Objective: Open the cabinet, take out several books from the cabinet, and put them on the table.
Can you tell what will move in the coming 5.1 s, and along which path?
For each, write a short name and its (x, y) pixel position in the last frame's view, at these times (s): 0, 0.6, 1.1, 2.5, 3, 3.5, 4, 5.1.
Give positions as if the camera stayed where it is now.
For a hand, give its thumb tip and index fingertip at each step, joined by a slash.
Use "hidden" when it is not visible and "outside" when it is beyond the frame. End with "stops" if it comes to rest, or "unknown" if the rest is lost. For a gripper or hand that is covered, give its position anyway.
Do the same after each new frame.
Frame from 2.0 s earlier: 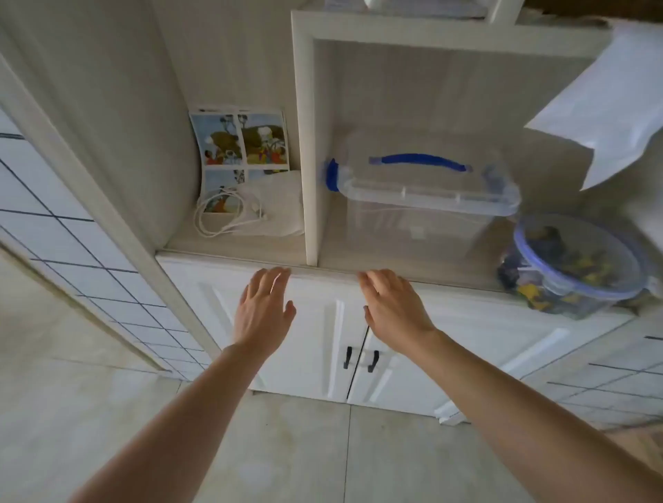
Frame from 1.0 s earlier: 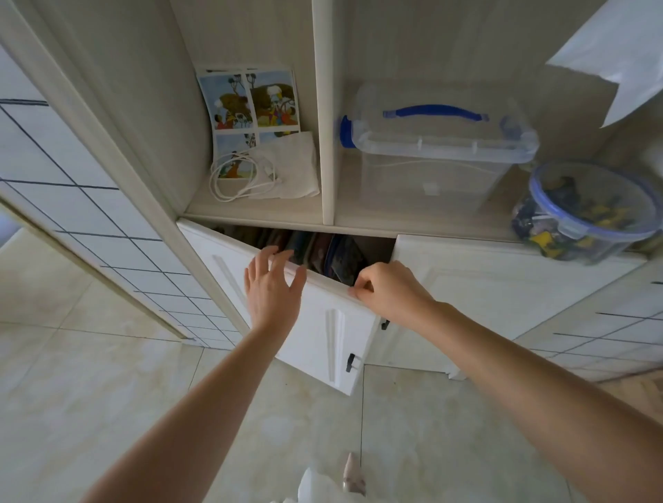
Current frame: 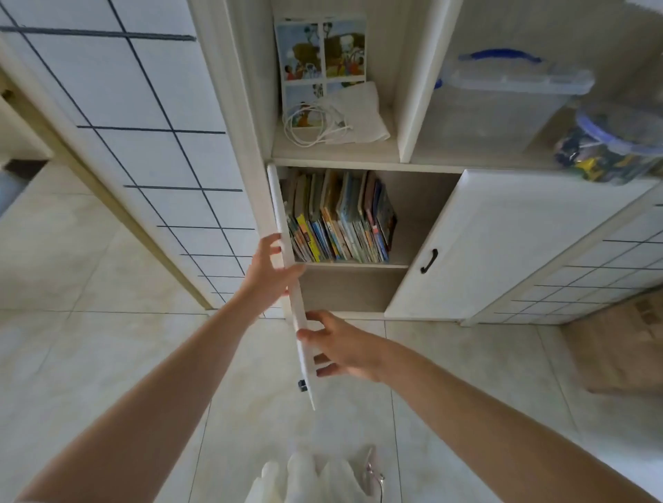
white cabinet door: (294, 296) (241, 294) (237, 295) (200, 303) stops
stack of books with red and blue covers: (378, 218) (378, 218) (378, 218) (374, 216) (376, 215) (379, 214) (375, 237) (366, 252)
left hand: (304, 264)/(284, 235) (238, 266)/(234, 236) (234, 255)/(235, 230) (376, 246)/(361, 234) (373, 247)/(366, 228) (386, 243)/(369, 222) (392, 259)/(371, 243) (364, 265)/(354, 256)
right hand: (295, 333)/(300, 315) (186, 332)/(210, 319) (222, 325)/(235, 317) (366, 199)/(367, 213) (360, 211)/(363, 219) (368, 213)/(369, 216) (370, 235)/(369, 232) (382, 237)/(386, 220)

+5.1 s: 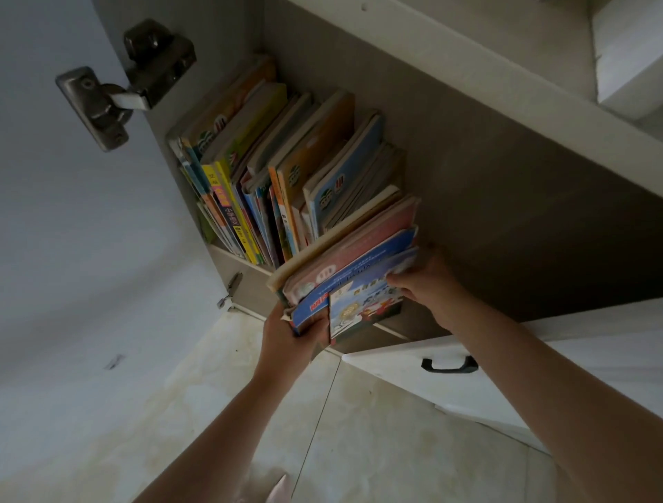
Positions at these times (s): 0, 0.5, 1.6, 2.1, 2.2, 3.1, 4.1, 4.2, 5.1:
stack of books with red and blue covers: (350, 275) (348, 278) outside hidden hidden hidden hidden hidden hidden
left hand: (323, 319)/(313, 290) (325, 333)/(310, 293) outside unknown
right hand: (383, 278)/(407, 246) (372, 280)/(384, 239) unknown

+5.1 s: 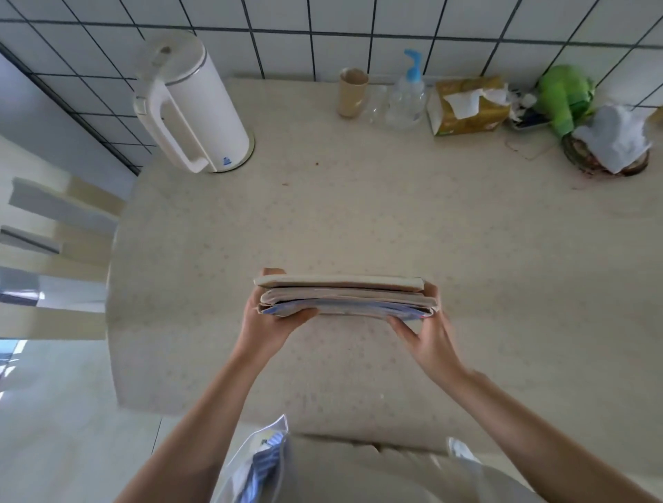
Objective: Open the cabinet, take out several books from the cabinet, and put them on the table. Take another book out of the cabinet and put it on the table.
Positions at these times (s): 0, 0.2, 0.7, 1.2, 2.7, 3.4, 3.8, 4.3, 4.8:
stack of books with red and blue covers: (347, 297) (350, 308) (355, 294) (344, 261) (336, 254) (336, 254) (336, 254) hidden hidden
left hand: (313, 313)/(293, 288) (321, 324)/(301, 283) (317, 308)/(301, 294) (311, 258)/(294, 253) (319, 279)/(315, 259) (406, 461)/(418, 456) outside outside unknown
right hand: (387, 312)/(403, 281) (383, 323)/(405, 276) (385, 310)/(398, 298) (369, 251)/(373, 251) (389, 298)/(403, 272) outside outside outside unknown

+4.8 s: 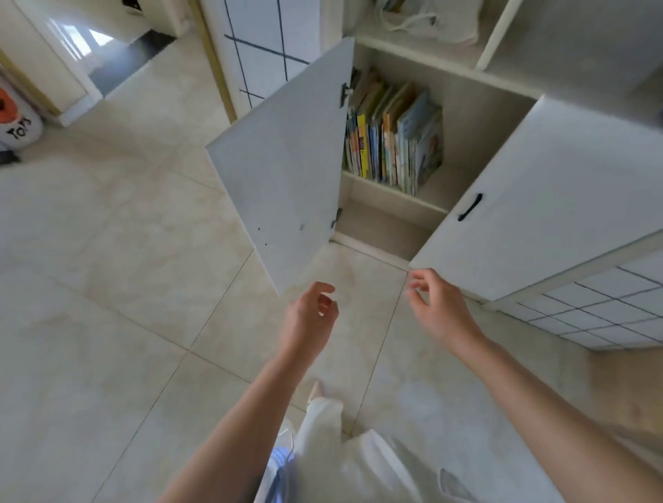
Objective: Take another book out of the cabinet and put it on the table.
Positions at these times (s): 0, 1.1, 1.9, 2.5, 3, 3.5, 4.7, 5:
stack of thin books with 'A Seaside Shock' cover: (426, 150) (426, 150) (424, 144) (447, 148) (425, 176) (416, 183) (390, 201) (374, 214)
left hand: (332, 305)/(337, 293) (406, 171)/(404, 162) (412, 163)/(408, 149) (438, 175)/(430, 157) (412, 196)/(409, 187) (393, 197)/(389, 190) (354, 164)/(350, 163) (333, 190)/(328, 189)
right hand: (410, 289)/(411, 277) (420, 144)/(423, 153) (407, 130)/(417, 140) (428, 143)/(437, 146) (418, 158)/(425, 166) (432, 171)/(434, 161) (426, 157)/(422, 159) (408, 170)/(410, 150)

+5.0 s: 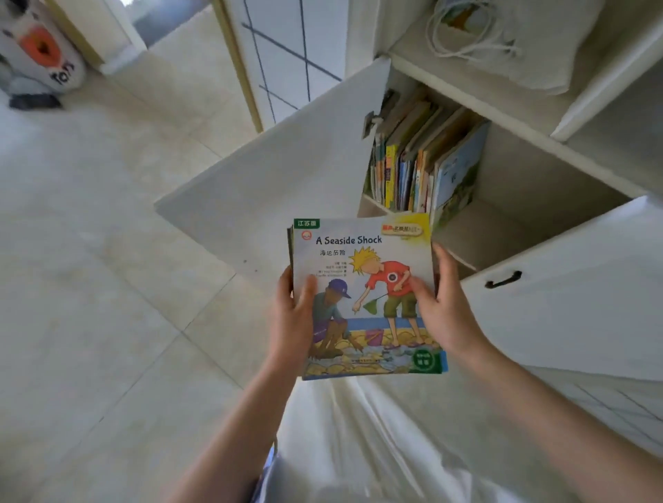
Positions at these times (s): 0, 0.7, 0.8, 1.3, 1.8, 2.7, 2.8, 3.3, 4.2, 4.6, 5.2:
stack of thin books with 'A Seaside Shock' cover: (366, 297) outside outside outside outside hidden hidden hidden hidden hidden hidden
left hand: (311, 277)/(308, 268) outside outside outside outside unknown
right hand: (411, 275)/(423, 242) (274, 470)/(248, 415) outside/(208, 475) outside outside unknown

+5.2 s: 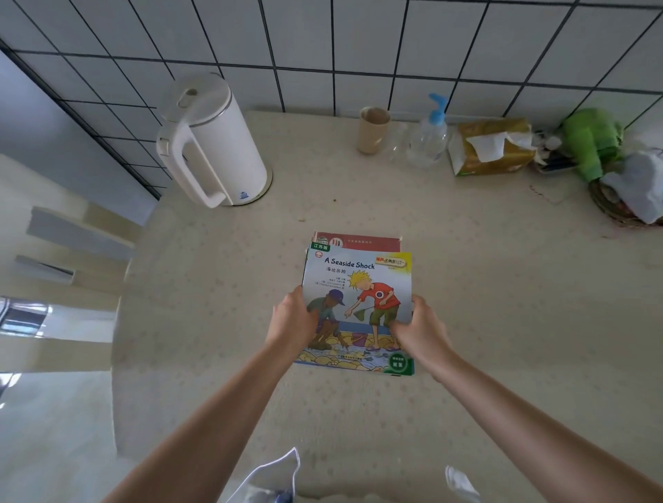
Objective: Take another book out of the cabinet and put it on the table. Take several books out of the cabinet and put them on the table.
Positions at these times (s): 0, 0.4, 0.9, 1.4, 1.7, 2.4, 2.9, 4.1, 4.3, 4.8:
left hand: (311, 306)/(312, 299) (325, 317)/(310, 295) (330, 322)/(322, 290) (402, 415)/(417, 395) outside outside unknown
right hand: (390, 317)/(396, 303) (387, 320)/(394, 306) (405, 336)/(423, 312) (450, 462)/(468, 435) outside outside unknown

